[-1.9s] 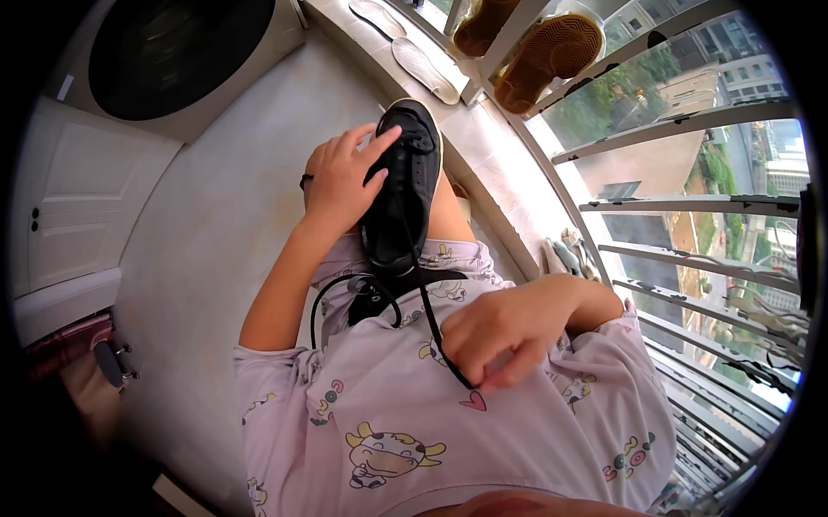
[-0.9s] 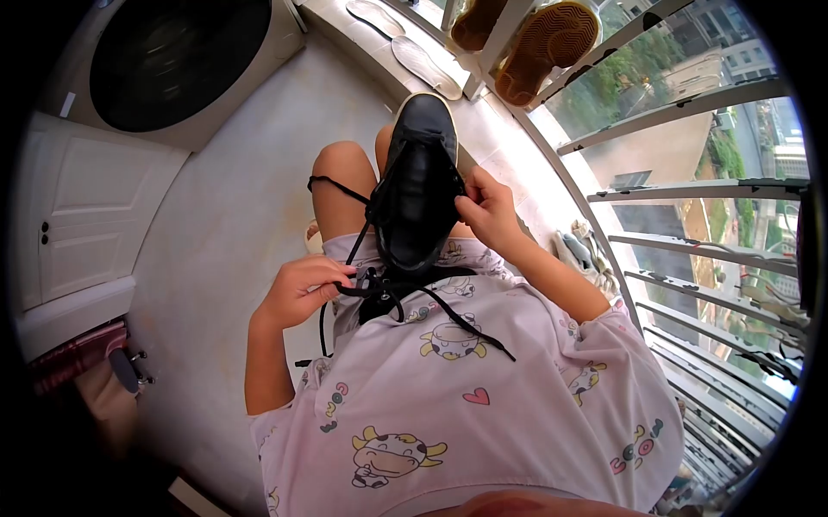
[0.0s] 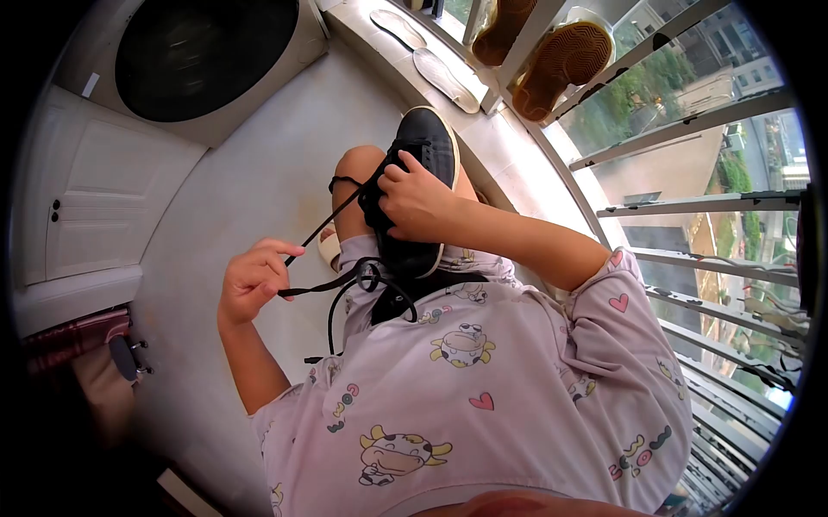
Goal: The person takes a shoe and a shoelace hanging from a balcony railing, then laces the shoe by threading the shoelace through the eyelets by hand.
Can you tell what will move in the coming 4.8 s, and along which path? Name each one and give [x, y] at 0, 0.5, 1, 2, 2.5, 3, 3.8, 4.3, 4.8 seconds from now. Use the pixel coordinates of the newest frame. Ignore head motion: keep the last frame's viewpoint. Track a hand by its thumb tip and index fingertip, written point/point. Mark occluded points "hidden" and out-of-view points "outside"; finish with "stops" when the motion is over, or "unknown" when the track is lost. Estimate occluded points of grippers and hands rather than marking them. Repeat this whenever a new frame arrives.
black sneaker: [417, 190] [414, 190] [421, 184] [435, 186] [428, 186] [428, 184] [421, 187] [414, 192] [431, 189]
black shoelace: [323, 224] [316, 216] [481, 138] [484, 153] [441, 142] [438, 144] [365, 208] [360, 245] [420, 165]
left hand: [279, 285]/[280, 292] [270, 236]/[275, 259] [300, 225]/[305, 237] [431, 156]/[431, 143] [435, 159]/[426, 143] [430, 157]/[430, 150] [294, 264]/[290, 263] [238, 349]/[233, 342] [415, 182]/[405, 177]
right hand: [400, 215]/[399, 208] [395, 225]/[392, 220] [708, 173]/[700, 115] [570, 159]/[563, 138] [455, 141]/[454, 132] [449, 151]/[449, 138] [443, 113]/[432, 111] [445, 120]/[430, 116] [458, 124]/[443, 115]

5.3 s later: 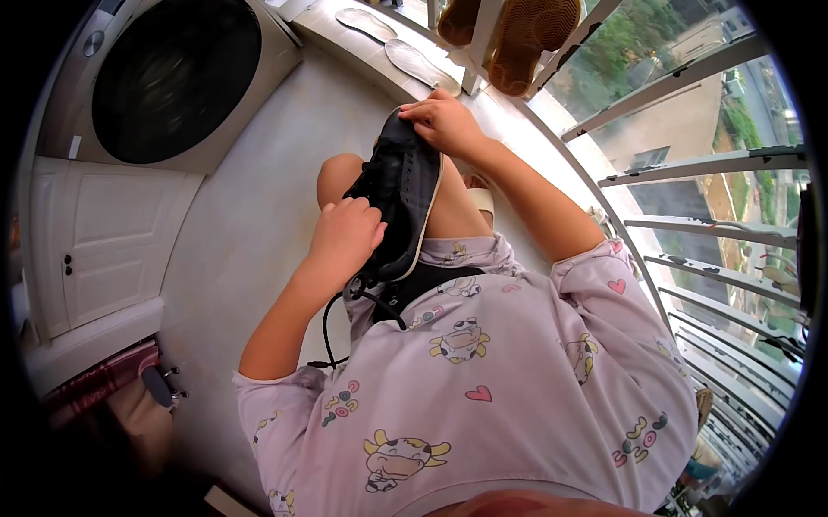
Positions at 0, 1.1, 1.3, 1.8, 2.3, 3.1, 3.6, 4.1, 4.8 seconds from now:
black shoelace: [371, 187] [385, 156] [395, 153] [397, 155] [373, 185] [481, 188] [540, 168] [455, 150] [426, 150]
left hand: [381, 226]/[371, 226] [382, 173]/[370, 158] [389, 167]/[382, 145] [380, 167]/[376, 158] [369, 214]/[360, 207] [372, 196]/[372, 177] [375, 181]/[370, 164] [421, 175]/[412, 159] [407, 168]/[419, 161]
right hand: [419, 125]/[403, 118] [408, 146]/[402, 127] [413, 189]/[415, 177] [448, 186]/[453, 182] [408, 199]/[408, 190] [631, 277]/[624, 245] [760, 184]/[742, 180] [499, 117]/[497, 111] [441, 153]/[442, 145]

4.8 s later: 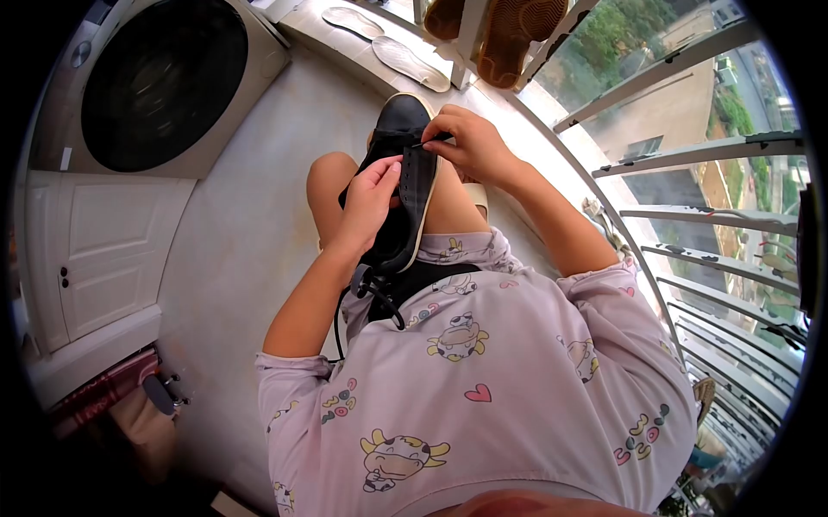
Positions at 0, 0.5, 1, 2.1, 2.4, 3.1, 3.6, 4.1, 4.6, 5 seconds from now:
black sneaker: [400, 185] [400, 185] [400, 185] [392, 190] [392, 188] [424, 187] [424, 188] [418, 188] [441, 194] [432, 199]
black shoelace: [414, 145] [409, 144] [399, 149] [331, 282] [338, 258] [429, 173] [425, 172] [566, 181] [507, 211] [446, 165]
left hand: [396, 164]/[408, 157] [399, 167]/[408, 155] [402, 166]/[406, 155] [288, 380]/[287, 382] [268, 308]/[263, 298] [381, 208]/[402, 176] [389, 213]/[413, 177] [381, 208]/[400, 173] [414, 219]/[431, 188] [401, 216]/[419, 185]
right hand: [429, 148]/[431, 139] [428, 149]/[427, 140] [416, 158]/[415, 152] [427, 118]/[398, 116] [417, 129]/[396, 119] [459, 203]/[467, 198] [449, 209]/[444, 200] [782, 225]/[782, 215] [528, 148]/[519, 150] [442, 144]/[420, 133]

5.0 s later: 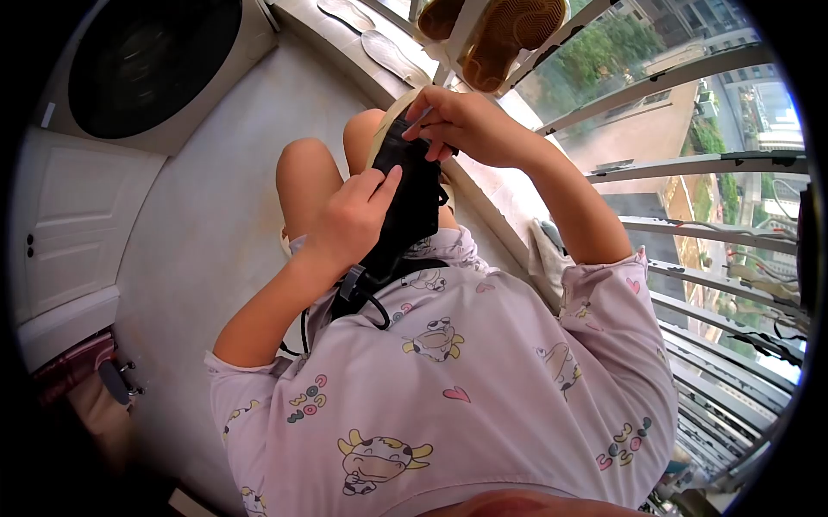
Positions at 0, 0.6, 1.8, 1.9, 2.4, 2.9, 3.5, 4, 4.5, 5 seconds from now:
black sneaker: [409, 186] [410, 185] [414, 201] [414, 201] [412, 203] [410, 196] [399, 182] [394, 178] [388, 179] [380, 177]
black shoelace: [428, 153] [423, 170] [437, 181] [436, 181] [439, 188] [375, 177] [381, 181] [480, 268] [420, 205] [377, 166]
left hand: [375, 201]/[398, 171] [378, 202]/[403, 171] [392, 199]/[411, 175] [394, 201]/[411, 177] [374, 197]/[393, 169] [371, 181]/[378, 162] [375, 193]/[386, 164] [351, 178]/[364, 147] [378, 177]/[387, 160] [344, 157]/[341, 159]
right hand: [427, 131]/[406, 119] [416, 156]/[413, 148] [406, 172]/[395, 167] [403, 166]/[395, 162] [392, 167]/[387, 165] [397, 179]/[406, 171] [412, 197]/[422, 196] [631, 420]/[620, 400] [415, 170]/[418, 168] [424, 193]/[408, 184]

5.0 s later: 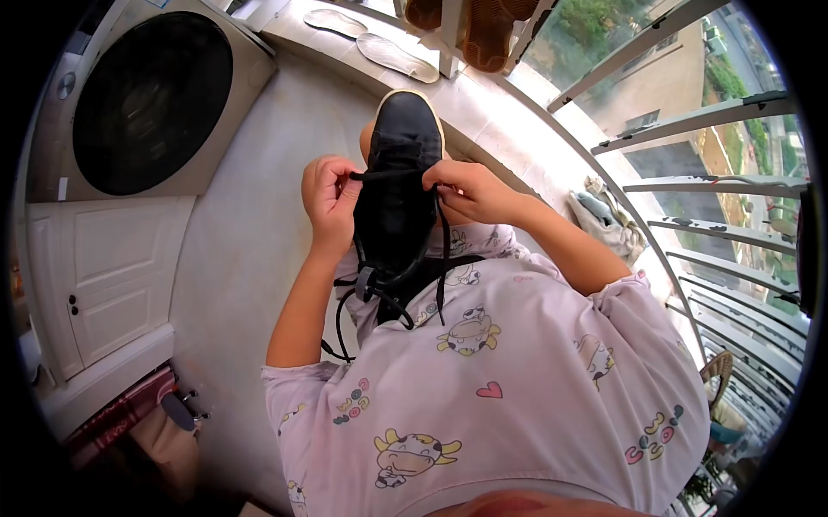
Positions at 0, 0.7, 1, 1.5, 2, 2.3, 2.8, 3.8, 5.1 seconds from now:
black sneaker: [399, 185] [406, 184] [404, 184] [391, 185] [394, 184] [391, 186] [416, 183] [397, 178] [415, 183]
black shoelace: [393, 174] [366, 186] [359, 203] [317, 206] [300, 200] [321, 196] [398, 220] [393, 158] [368, 202]
left hand: [359, 173]/[356, 175] [337, 187]/[343, 195] [293, 194]/[319, 204] [261, 181]/[306, 199] [218, 216]/[245, 239] [341, 223]/[329, 217] [393, 229]/[403, 213] [419, 306]/[437, 303] [318, 219]/[345, 204]
right hand: [446, 192]/[428, 187] [457, 198]/[441, 193] [454, 203]/[441, 194] [425, 200]/[419, 181] [425, 168]/[423, 161] [410, 170]/[410, 159] [435, 174]/[443, 164] [440, 149]/[440, 151] [465, 178]/[457, 174]

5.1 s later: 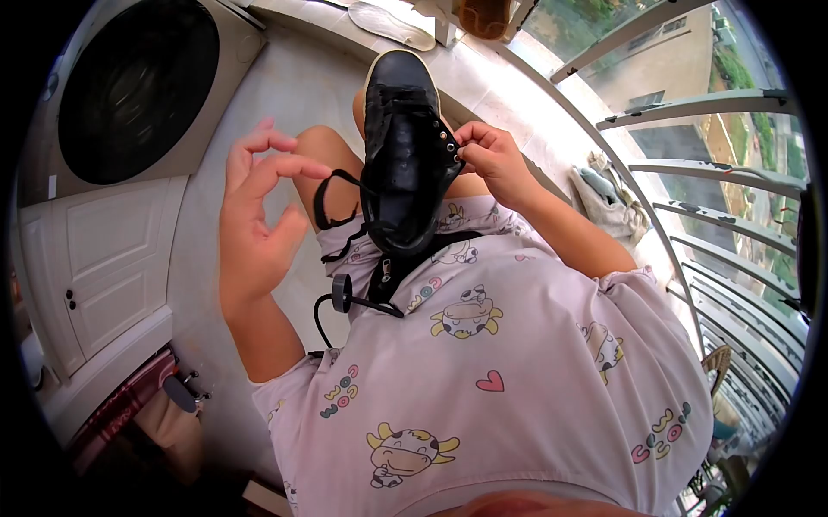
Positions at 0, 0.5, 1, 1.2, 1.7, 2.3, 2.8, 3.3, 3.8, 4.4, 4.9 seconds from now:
black sneaker: [405, 155] [403, 144] [399, 158] [398, 158] [386, 156] [381, 156] [385, 158] [385, 158] [386, 158] [380, 160] [388, 158]
black shoelace: [347, 178] [411, 118] [396, 136] [393, 134] [368, 129] [356, 139] [365, 148] [375, 145] [375, 137] [425, 161] [546, 135]
left hand: [293, 200]/[321, 182] [412, 127]/[404, 125] [397, 159]/[391, 160] [395, 160]/[389, 159] [344, 154]/[353, 141] [352, 151]/[339, 156] [359, 183]/[352, 188] [367, 193]/[360, 201] [366, 187]/[358, 191] [360, 184]/[354, 187] [369, 184]/[361, 189]
right hand: [460, 150]/[451, 146] [441, 163]/[436, 154] [443, 180]/[440, 171] [442, 180]/[439, 170] [432, 174]/[430, 162] [427, 171]/[424, 163] [435, 176]/[434, 166] [437, 182]/[429, 170] [425, 180]/[419, 169] [492, 245]/[515, 201] [779, 178]/[749, 204]

